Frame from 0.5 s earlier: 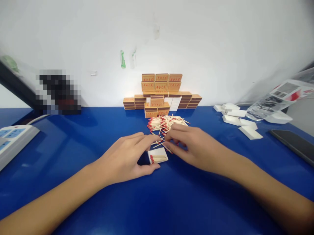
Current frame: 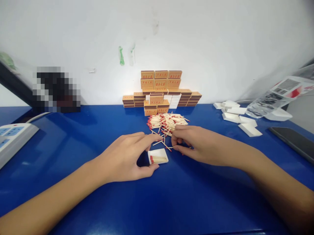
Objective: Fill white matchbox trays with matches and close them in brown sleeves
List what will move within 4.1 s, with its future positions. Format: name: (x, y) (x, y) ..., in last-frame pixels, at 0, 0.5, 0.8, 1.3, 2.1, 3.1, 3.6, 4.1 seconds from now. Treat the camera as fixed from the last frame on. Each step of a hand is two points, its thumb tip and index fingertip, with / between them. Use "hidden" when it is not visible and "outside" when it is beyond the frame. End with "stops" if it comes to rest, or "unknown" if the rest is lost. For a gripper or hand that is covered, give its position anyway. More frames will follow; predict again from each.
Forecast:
red-tipped match: (171, 148) (168, 152) (168, 152) (160, 149) hidden hidden hidden hidden
left hand: (154, 163)/(162, 141) (154, 162)/(161, 140) (152, 161)/(160, 140) (154, 163)/(161, 140) (154, 161)/(165, 134) (156, 163)/(165, 136) (154, 162)/(165, 135) (159, 161)/(161, 141)
right hand: (177, 147)/(177, 150) (172, 148)/(167, 151) (170, 150)/(173, 151) (164, 148)/(167, 152) (164, 153)/(164, 156) (169, 151)/(169, 154) (160, 144)/(160, 143) (177, 138)/(178, 142)

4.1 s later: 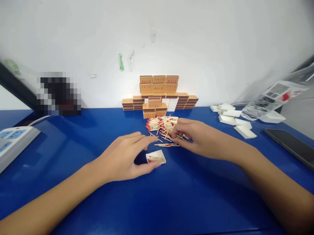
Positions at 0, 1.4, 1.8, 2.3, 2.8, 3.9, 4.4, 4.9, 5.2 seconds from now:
few red-tipped matches: hidden hidden hidden (163, 148) (159, 148) (168, 153) (169, 151) (173, 150) (170, 150)
left hand: (157, 161)/(159, 142) (151, 166)/(147, 158) (152, 163)/(146, 161) (151, 168)/(149, 159) (150, 171)/(146, 163) (151, 170)/(148, 162) (150, 167)/(146, 160) (146, 162)/(143, 155) (150, 160)/(148, 154)
right hand: (174, 139)/(175, 143) (165, 147)/(166, 152) (159, 161)/(150, 164) (172, 147)/(172, 148) (164, 148)/(166, 149) (173, 146)/(167, 155) (173, 149)/(173, 152) (185, 147)/(184, 149) (177, 148)/(180, 151)

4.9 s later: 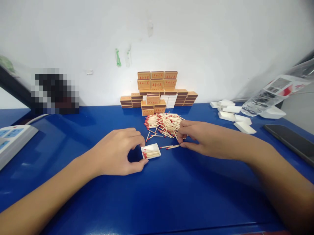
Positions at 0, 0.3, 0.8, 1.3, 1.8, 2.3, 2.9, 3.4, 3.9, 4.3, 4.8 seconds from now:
white matchbox tray: (151, 151) (155, 152) (153, 151) (154, 152) (153, 152) (153, 151) (156, 151) (152, 146) (151, 145) (151, 145) (152, 147)
few red-tipped matches: (172, 147) (168, 147) (166, 148) (168, 144) (167, 144) (166, 145) (169, 144) (166, 145) (164, 147) (165, 146) (168, 143)
left hand: (144, 159)/(142, 152) (148, 157)/(147, 151) (146, 156)/(145, 151) (148, 157)/(146, 151) (147, 157)/(145, 151) (147, 156)/(145, 150) (150, 156)/(149, 150) (147, 152)/(145, 146) stops
right hand: (184, 143)/(183, 146) (176, 144)/(178, 148) (170, 148)/(172, 149) (171, 140)/(174, 145) (171, 152)/(168, 145) (168, 141)/(173, 145) (175, 139)/(179, 143) (175, 156)/(174, 147) (166, 146)/(171, 148) (167, 146)/(172, 149) (170, 142)/(171, 143)

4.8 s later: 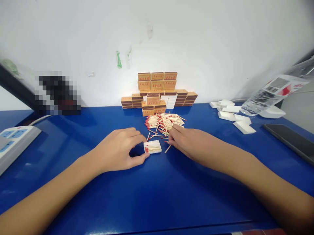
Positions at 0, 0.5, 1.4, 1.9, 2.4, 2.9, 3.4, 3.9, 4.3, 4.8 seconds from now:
white matchbox tray: (153, 147) (154, 149) (153, 142) (154, 140) (154, 141) (158, 151) (158, 153) (160, 159) (157, 152) (162, 162)
few red-tipped matches: (169, 142) (159, 136) hidden hidden hidden hidden hidden hidden hidden hidden
red-tipped match: hidden hidden (167, 138) (167, 138) (167, 138) (166, 138) (159, 145) hidden hidden hidden
left hand: (147, 152)/(145, 147) (148, 154)/(146, 149) (146, 146)/(145, 139) (147, 144)/(147, 138) (149, 146)/(149, 139) (153, 157)/(152, 150) (152, 160)/(151, 153) (154, 167)/(152, 159) (152, 159)/(149, 152) (156, 167)/(153, 160)
right hand: (170, 142)/(172, 143) (164, 138)/(163, 141) (167, 133)/(164, 135) (162, 132)/(163, 133) (162, 140)/(159, 141) (170, 133)/(171, 137) (165, 144)/(168, 146) (161, 137)/(161, 137) (162, 140)/(165, 143) (158, 138)/(158, 139)

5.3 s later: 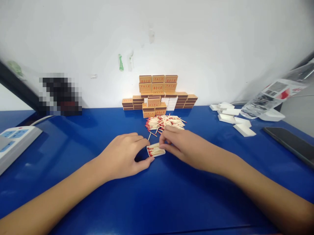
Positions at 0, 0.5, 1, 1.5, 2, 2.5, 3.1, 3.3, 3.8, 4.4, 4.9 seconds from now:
white matchbox tray: (156, 150) (162, 160) (156, 150) (159, 154) (159, 154) (157, 150) (156, 150) (157, 151) (158, 152) stops
red-tipped match: (149, 137) (151, 139) (156, 147) hidden hidden hidden hidden hidden hidden hidden hidden
few red-tipped matches: hidden hidden hidden hidden (168, 132) (167, 131) (159, 148) (159, 150) hidden hidden hidden
left hand: (151, 156)/(148, 150) (155, 166)/(153, 161) (150, 157)/(148, 151) (153, 159)/(152, 152) (152, 161)/(153, 153) (151, 156)/(151, 148) (151, 157)/(150, 149) (152, 157)/(152, 149) (152, 158)/(152, 151) (153, 160)/(150, 154) (153, 160)/(150, 154)
right hand: (162, 143)/(166, 147) (156, 138)/(152, 139) (161, 143)/(164, 147) (160, 133)/(162, 137) (169, 132)/(167, 135) (170, 131)/(172, 135) (165, 149)/(165, 149) (164, 153)/(165, 155) (163, 150)/(163, 152) (162, 150)/(162, 154) (161, 152)/(162, 155)

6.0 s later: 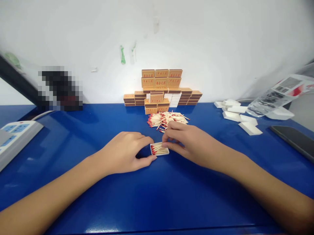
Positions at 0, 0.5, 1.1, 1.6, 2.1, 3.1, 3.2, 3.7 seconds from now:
right hand: (164, 143)/(166, 145) (163, 147)/(165, 148) (165, 147)/(167, 146) (168, 141)/(168, 144) (186, 131)/(184, 136) (186, 132)/(190, 135) (186, 136)/(191, 137) (183, 136)/(188, 140)

